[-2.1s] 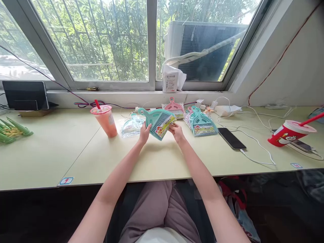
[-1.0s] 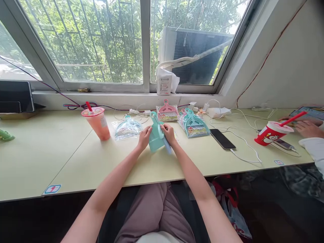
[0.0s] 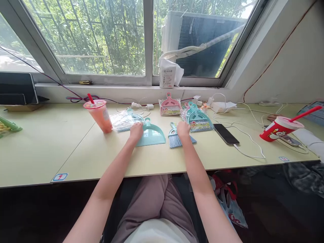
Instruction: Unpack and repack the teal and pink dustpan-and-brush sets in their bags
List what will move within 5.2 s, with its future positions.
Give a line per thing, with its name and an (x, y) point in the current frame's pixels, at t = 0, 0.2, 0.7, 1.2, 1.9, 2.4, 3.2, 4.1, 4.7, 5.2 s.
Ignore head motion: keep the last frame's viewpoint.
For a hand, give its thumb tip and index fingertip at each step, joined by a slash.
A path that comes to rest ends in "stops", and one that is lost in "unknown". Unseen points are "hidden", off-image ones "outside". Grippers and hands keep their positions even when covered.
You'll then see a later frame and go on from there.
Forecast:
teal dustpan: (151, 134) (152, 135) (144, 121) (156, 131) (159, 137) (157, 127) (152, 125) (154, 127) (153, 124) (157, 126)
teal brush: (177, 137) (176, 137) (171, 134) (158, 132) (159, 137) (157, 128) (153, 126) (155, 128) (154, 126) (157, 128)
colorful label card: hidden hidden hidden hidden hidden hidden (157, 133) (164, 141) (161, 140) (158, 135)
left hand: (141, 127)/(144, 127) (144, 127)/(143, 127) (135, 117)/(134, 115) (157, 124)/(156, 124) (159, 128)/(157, 130) (153, 125)/(152, 125) (150, 124)/(149, 124) (152, 123)/(151, 124) (149, 121)/(148, 123) (156, 124)/(155, 125)
right hand: (180, 126)/(179, 127) (182, 128)/(179, 128) (168, 125)/(168, 122) (162, 121)/(161, 121) (157, 128)/(159, 127) (172, 125)/(172, 122) (155, 126)/(158, 128) (159, 128)/(163, 129) (161, 137)/(162, 137) (161, 128)/(160, 130)

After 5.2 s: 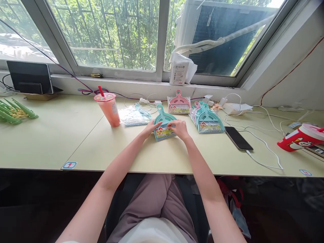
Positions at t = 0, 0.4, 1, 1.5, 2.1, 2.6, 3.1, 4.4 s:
teal dustpan: (164, 124) (163, 120) (165, 116) (164, 115) (166, 116) (166, 117) (162, 117) (169, 111)
teal brush: (164, 125) (164, 122) (165, 117) (165, 116) (167, 116) (166, 118) (163, 118) (170, 112)
colorful label card: (165, 132) (165, 129) (169, 121) (168, 120) (170, 120) (169, 120) (167, 120) (173, 117)
clear plastic bag: (134, 115) (134, 115) (134, 115) (134, 115) (135, 113) (137, 111) (144, 102) (169, 107)
left hand: (164, 121)/(162, 122) (163, 124)/(160, 119) (163, 122)/(158, 111) (160, 117)/(154, 111) (145, 119)/(145, 120) (146, 119)/(149, 111) (146, 118)/(150, 107) (160, 115)/(165, 115)
right hand: (169, 126)/(167, 128) (172, 119)/(173, 115) (170, 119)/(171, 119) (169, 121)/(171, 119) (170, 119)/(173, 118) (169, 121)/(172, 118) (167, 121)/(170, 118) (172, 119)/(175, 117)

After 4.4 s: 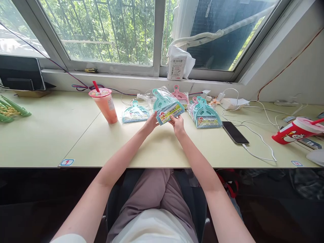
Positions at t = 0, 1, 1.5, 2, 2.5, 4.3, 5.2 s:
teal dustpan: (167, 107) (165, 107) (168, 106) (160, 108) (161, 111) (162, 108) (134, 109)
teal brush: (168, 108) (166, 108) (168, 107) (161, 110) (162, 112) (162, 109) (135, 110)
colorful label card: (170, 113) (168, 114) (170, 113) (163, 115) (163, 115) (162, 115) (135, 115)
clear plastic bag: (166, 103) (163, 104) (167, 106) (161, 113) (162, 112) (162, 110) (135, 110)
left hand: (158, 111)/(162, 111) (159, 113)/(159, 112) (160, 112)/(162, 111) (156, 117)/(154, 113) (152, 116)/(154, 116) (151, 115)/(148, 108) (124, 114)/(123, 113)
right hand: (169, 115)/(173, 113) (167, 115)/(170, 113) (169, 115)/(173, 111) (170, 111)/(168, 115) (173, 112)/(172, 113) (170, 117)/(171, 115) (146, 117)/(150, 112)

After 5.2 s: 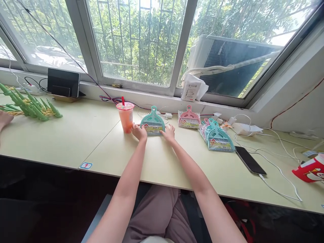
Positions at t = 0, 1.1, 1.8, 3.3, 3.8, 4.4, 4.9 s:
pink dustpan: (189, 118) (189, 118) (189, 117) (171, 122) (176, 126) (176, 127) (177, 128)
pink brush: (189, 119) (189, 119) (190, 118) (173, 123) (177, 127) (177, 128) (178, 130)
colorful label card: (189, 125) (189, 125) (191, 122) (180, 129) (184, 133) stops
clear plastic bag: (189, 120) (189, 120) (189, 118) (173, 124) (177, 127) (176, 127) (170, 123)
left hand: (142, 126)/(141, 124) (156, 129)/(157, 130) (156, 123)/(156, 124) (167, 126)/(166, 120) (168, 131)/(170, 124) (167, 125)/(171, 123) (157, 117)/(159, 115)
right hand: (161, 131)/(164, 127) (178, 125)/(184, 116) (180, 122)/(181, 113) (180, 134)/(178, 130) (184, 132)/(182, 134) (183, 132)/(184, 131) (184, 130)/(187, 130)

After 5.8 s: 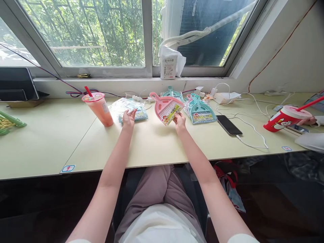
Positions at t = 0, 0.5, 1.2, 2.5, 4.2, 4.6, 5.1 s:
pink dustpan: (168, 109) (167, 109) (151, 112) (155, 113) hidden (154, 120) (163, 127)
pink brush: (169, 110) (168, 110) (152, 114) (185, 115) (178, 105) (161, 119) (163, 128)
colorful label card: (172, 114) (171, 114) (174, 120) (178, 123) (178, 123) hidden hidden
left hand: (129, 108)/(130, 107) (133, 109)/(135, 105) (141, 108)/(144, 110) (143, 106)/(143, 114) unknown
right hand: (174, 113)/(176, 111) (174, 114)/(175, 112) (178, 117)/(177, 114) (186, 102)/(180, 108) (189, 102)/(188, 100) (168, 111)/(168, 110) unknown

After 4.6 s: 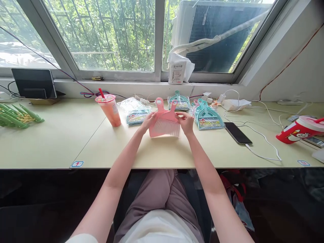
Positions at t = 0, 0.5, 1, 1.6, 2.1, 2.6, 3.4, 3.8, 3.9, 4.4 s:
pink dustpan: (161, 124) (170, 131) (170, 131) (157, 114) (159, 115) (158, 112) (163, 114) (165, 114) (167, 115) (171, 115)
pink brush: (168, 122) (169, 131) (169, 132) (158, 116) (161, 116) (159, 113) (164, 115) (166, 115) (168, 115) (172, 115)
colorful label card: hidden hidden hidden (173, 123) (174, 114) (166, 117) (169, 118) (171, 118) (173, 118) (176, 118)
left hand: (157, 113)/(159, 116) (167, 121)/(168, 123) (168, 123)/(168, 124) (154, 113)/(152, 109) (159, 116)/(155, 112) (157, 113)/(154, 111) (164, 120)/(157, 111) (158, 115)/(155, 112) (152, 114)/(151, 112) (147, 119)/(146, 120)

